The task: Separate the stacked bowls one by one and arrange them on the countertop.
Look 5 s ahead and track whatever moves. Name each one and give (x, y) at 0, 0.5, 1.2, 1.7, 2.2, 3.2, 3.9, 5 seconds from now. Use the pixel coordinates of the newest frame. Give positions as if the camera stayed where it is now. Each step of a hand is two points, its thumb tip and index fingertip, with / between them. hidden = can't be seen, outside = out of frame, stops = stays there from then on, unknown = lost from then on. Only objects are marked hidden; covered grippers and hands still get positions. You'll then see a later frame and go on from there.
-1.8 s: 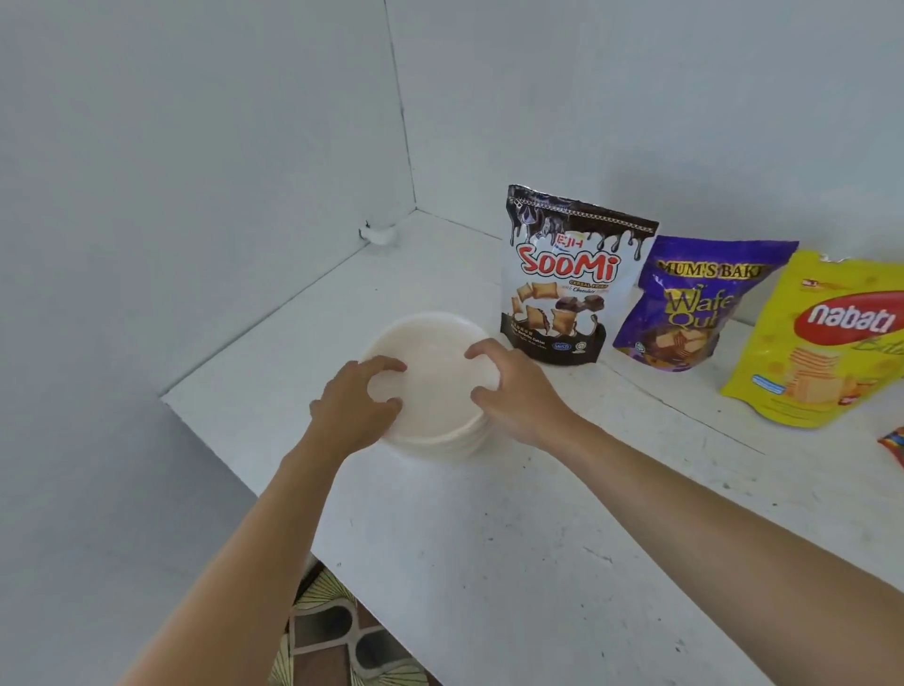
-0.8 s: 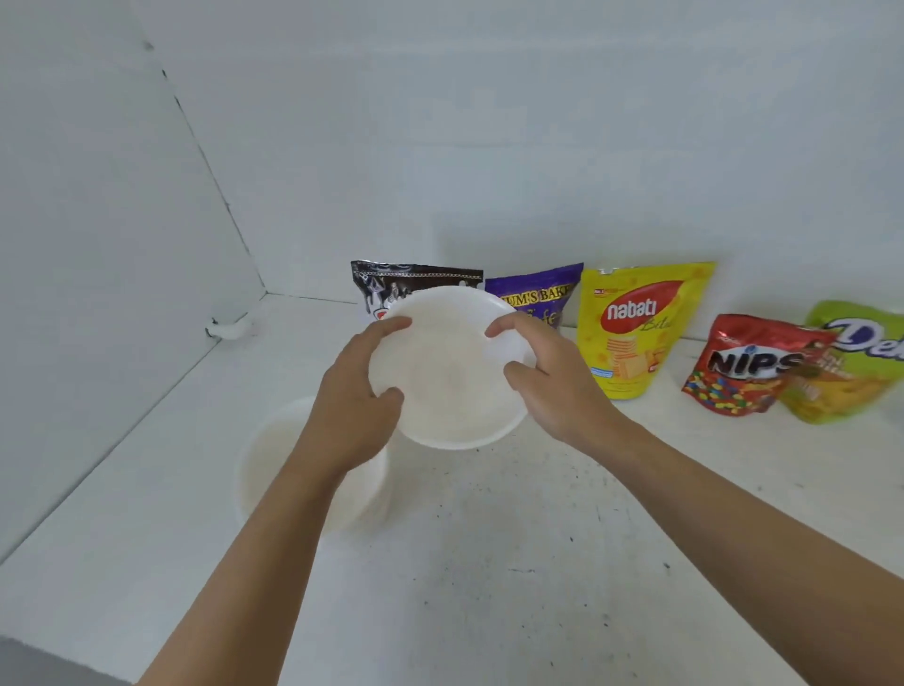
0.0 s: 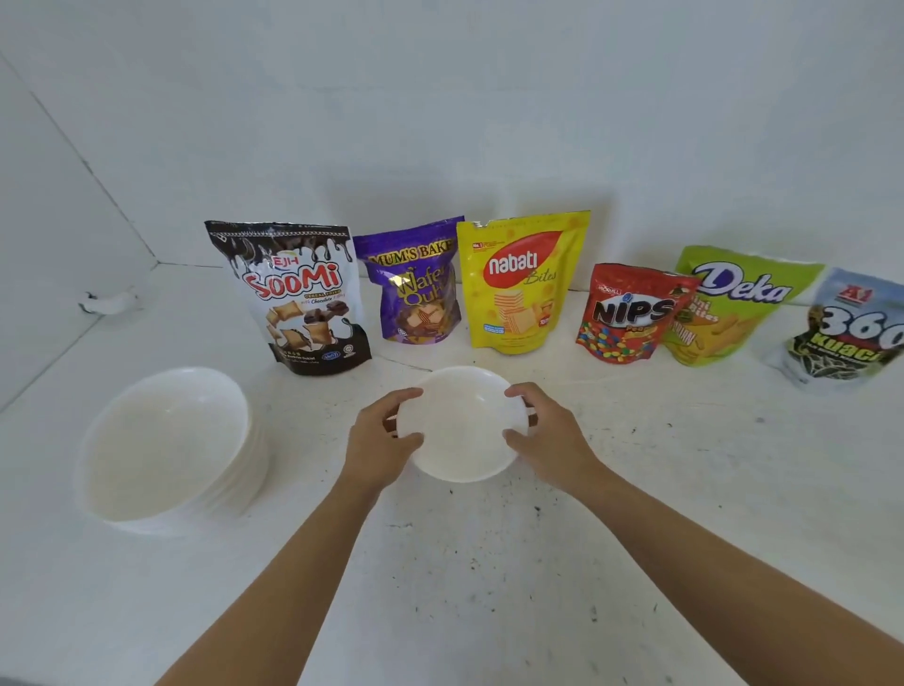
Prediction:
small white bowl: (167, 444) (167, 444) (167, 444) (146, 396) (418, 333) (654, 435) (683, 439) (683, 439)
left hand: (423, 436)/(424, 392) (246, 332)/(247, 328) (114, 493)/(117, 426) (83, 441)/(94, 362) (359, 364)/(371, 291) (606, 455)/(610, 402) (502, 353)/(507, 353) (142, 458)/(121, 418)
right hand: (509, 434)/(504, 396) (330, 345)/(322, 328) (238, 432)/(214, 397) (242, 383)/(211, 343) (494, 340)/(472, 289) (707, 448)/(691, 405) (581, 370)/(575, 357) (218, 423)/(213, 384)

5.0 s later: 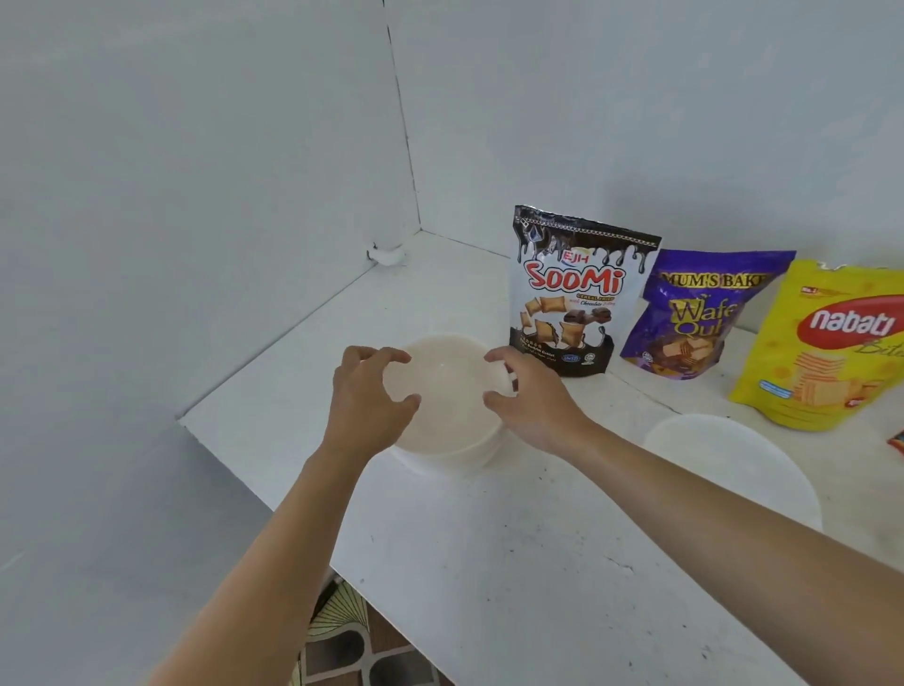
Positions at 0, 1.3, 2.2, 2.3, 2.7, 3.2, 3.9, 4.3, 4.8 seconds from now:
small white bowl: (446, 393) (654, 322) outside outside outside outside outside stops
left hand: (417, 398)/(409, 359) (569, 338)/(613, 281) outside outside outside outside outside outside (432, 380)/(435, 363)
right hand: (483, 392)/(484, 354) (742, 323)/(725, 285) outside outside outside outside outside outside (545, 373)/(540, 367)

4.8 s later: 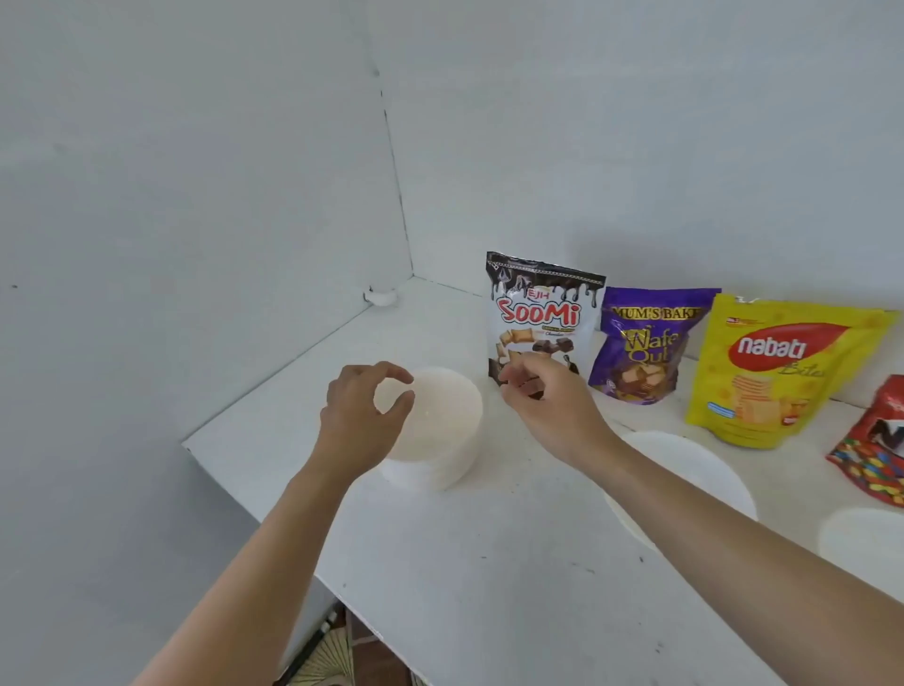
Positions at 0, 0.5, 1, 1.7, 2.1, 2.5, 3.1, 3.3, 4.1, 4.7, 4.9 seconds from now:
large white bowl: (428, 417) (428, 422) (429, 423) (436, 379) (526, 347) (626, 446) (653, 679) (640, 678) (620, 661) stops
left hand: (409, 393)/(412, 379) (385, 422)/(382, 394) (363, 435)/(383, 390) (365, 383)/(395, 340) (444, 343)/(483, 296) (544, 420)/(595, 380) (580, 652)/(637, 618) (573, 647)/(629, 617) (503, 445)/(508, 451) (384, 423)/(384, 406) (371, 446)/(390, 420)
right hand: (505, 386)/(500, 382) (458, 408)/(453, 392) (476, 410)/(465, 387) (501, 375)/(469, 348) (612, 345)/(581, 312) (727, 456)/(691, 410) outside/(730, 664) outside/(715, 661) (598, 471)/(596, 468) (456, 417)/(459, 403) (471, 431)/(468, 403)

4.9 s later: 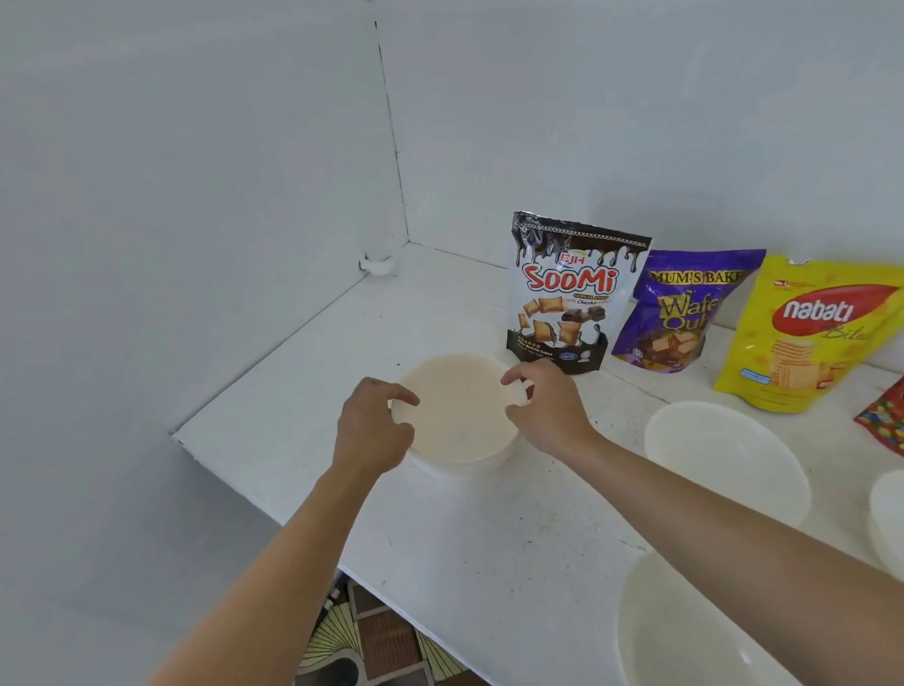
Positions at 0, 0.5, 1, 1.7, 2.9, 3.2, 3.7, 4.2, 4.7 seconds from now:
large white bowl: (459, 410) (470, 410) (475, 406) (647, 343) outside outside outside stops
left hand: (400, 432)/(418, 402) (404, 437)/(429, 398) (408, 425)/(432, 384) (546, 353)/(600, 294) outside outside outside (590, 387)/(592, 398) (454, 404)/(455, 395)
right hand: (509, 410)/(502, 380) (522, 418)/(510, 379) (530, 408)/(511, 378) (735, 368)/(697, 308) outside outside outside (682, 410)/(675, 403) (522, 396)/(521, 379)

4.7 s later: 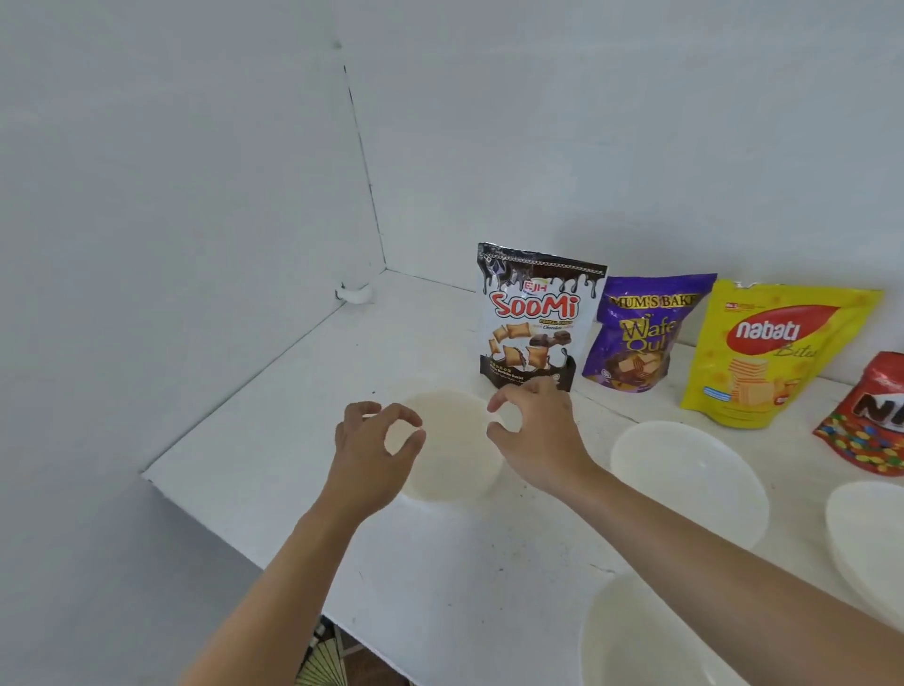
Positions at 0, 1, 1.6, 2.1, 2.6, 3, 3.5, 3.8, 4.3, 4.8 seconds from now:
large white bowl: (446, 446) (498, 395) outside outside outside outside outside outside outside outside
left hand: (422, 433)/(423, 425) (429, 424)/(451, 370) (817, 528)/outside outside outside outside outside outside outside outside
right hand: (488, 423)/(487, 407) (579, 403)/(536, 368) outside outside outside outside outside outside outside outside

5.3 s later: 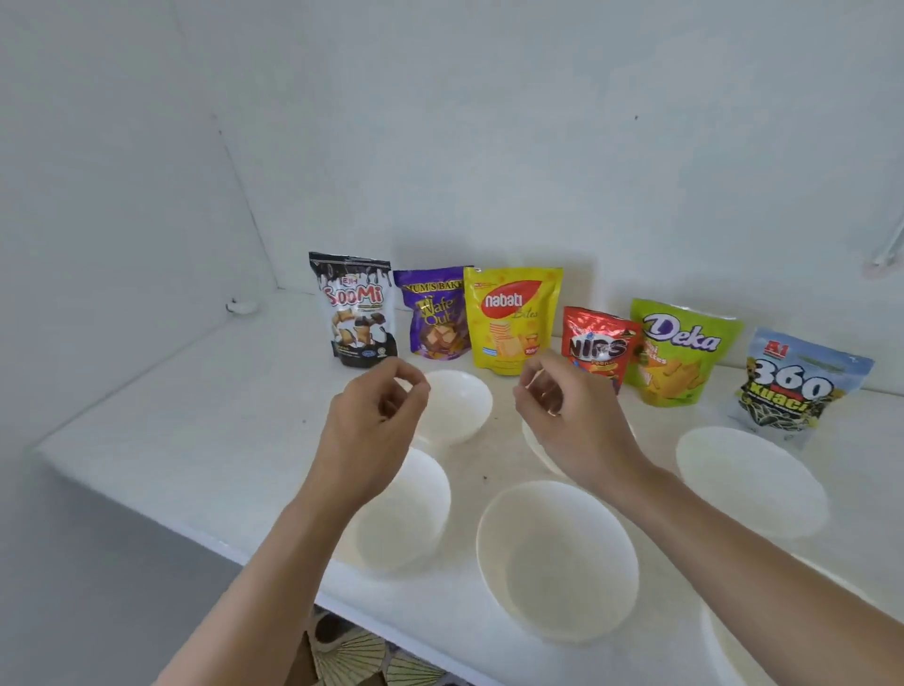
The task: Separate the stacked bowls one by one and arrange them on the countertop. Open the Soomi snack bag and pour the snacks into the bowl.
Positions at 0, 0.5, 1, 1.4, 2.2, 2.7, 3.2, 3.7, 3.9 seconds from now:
black and white SooMi snack bag: (356, 308) (356, 308) (356, 308) (360, 314) (356, 326) (323, 380) (313, 383) stops
left hand: (420, 384)/(428, 398) (296, 330)/(300, 343) (290, 294)/(292, 302) (303, 255)/(307, 247) (305, 256)/(316, 262) (268, 301)/(277, 307) (252, 317)/(271, 313) (252, 319)/(267, 317) (256, 325)/(263, 319)
right hand: (516, 389)/(522, 393) (384, 315)/(389, 321) (345, 283)/(348, 289) (356, 258)/(359, 245) (353, 264)/(352, 264) (319, 307)/(316, 305) (308, 320)/(302, 312) (294, 321)/(292, 316) (292, 319)/(285, 315)

